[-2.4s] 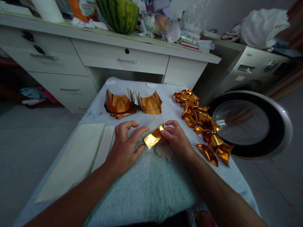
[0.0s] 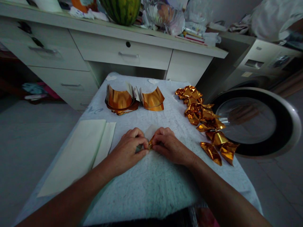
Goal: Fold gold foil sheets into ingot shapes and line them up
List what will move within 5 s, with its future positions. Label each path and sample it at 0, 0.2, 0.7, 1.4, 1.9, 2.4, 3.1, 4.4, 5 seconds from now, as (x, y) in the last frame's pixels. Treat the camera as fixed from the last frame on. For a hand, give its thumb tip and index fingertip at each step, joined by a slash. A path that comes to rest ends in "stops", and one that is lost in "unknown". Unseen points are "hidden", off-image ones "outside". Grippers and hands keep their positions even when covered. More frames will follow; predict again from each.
left hand: (146, 150)/(146, 151) (146, 148)/(146, 151) (146, 150)/(146, 151) (146, 147)/(143, 151) (144, 147)/(143, 151) (142, 148)/(149, 143) stops
right hand: (154, 147)/(154, 149) (154, 147)/(154, 149) (153, 148)/(152, 150) (152, 145)/(153, 146) (152, 145)/(153, 146) (151, 145)/(153, 142) (147, 146)/(152, 139) (155, 145)/(150, 132) (161, 148)/(154, 135)

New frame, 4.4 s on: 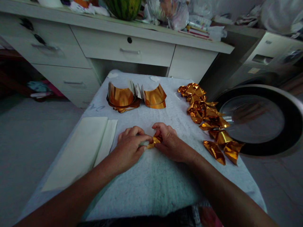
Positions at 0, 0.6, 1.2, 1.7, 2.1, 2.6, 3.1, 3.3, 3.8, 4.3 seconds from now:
gold foil sheet with white backing: (153, 141) (153, 140) (154, 136) (154, 136) (153, 129) (150, 130) (152, 124) (150, 125) (150, 131) (149, 133)
left hand: (143, 146)/(153, 141) (149, 149)/(153, 142) (150, 142)/(150, 134) (150, 143)/(149, 124) (146, 132)/(140, 114) (140, 124)/(134, 116) (150, 132)/(148, 123) (151, 133)/(146, 121) (146, 135)/(148, 122) (144, 135)/(153, 126)
right hand: (157, 143)/(152, 130) (163, 146)/(156, 133) (161, 131)/(161, 124) (161, 133)/(162, 129) (160, 132)/(163, 124) (156, 139)/(159, 132) (155, 132)/(161, 129) (154, 135)/(159, 126) (164, 143)/(156, 134) (154, 145)/(151, 147)

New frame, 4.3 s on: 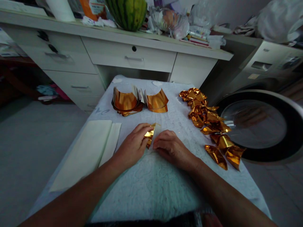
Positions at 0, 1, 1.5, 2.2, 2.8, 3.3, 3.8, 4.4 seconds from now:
left hand: (146, 138)/(155, 130) (146, 142)/(149, 143) (148, 144)/(149, 146) (147, 144)/(149, 145) (150, 145)/(149, 145) (150, 145)/(152, 143) stops
right hand: (156, 148)/(153, 150) (153, 145)/(154, 144) (152, 144)/(154, 144) (153, 142)/(155, 143) (153, 142)/(155, 143) (153, 143)/(156, 137) (153, 143)/(157, 134) (165, 133)/(162, 128)

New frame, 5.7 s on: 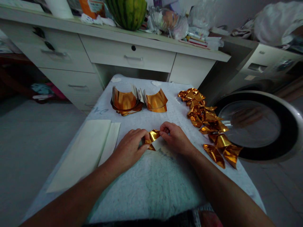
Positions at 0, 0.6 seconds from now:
left hand: (147, 145)/(149, 143) (142, 132)/(145, 132)

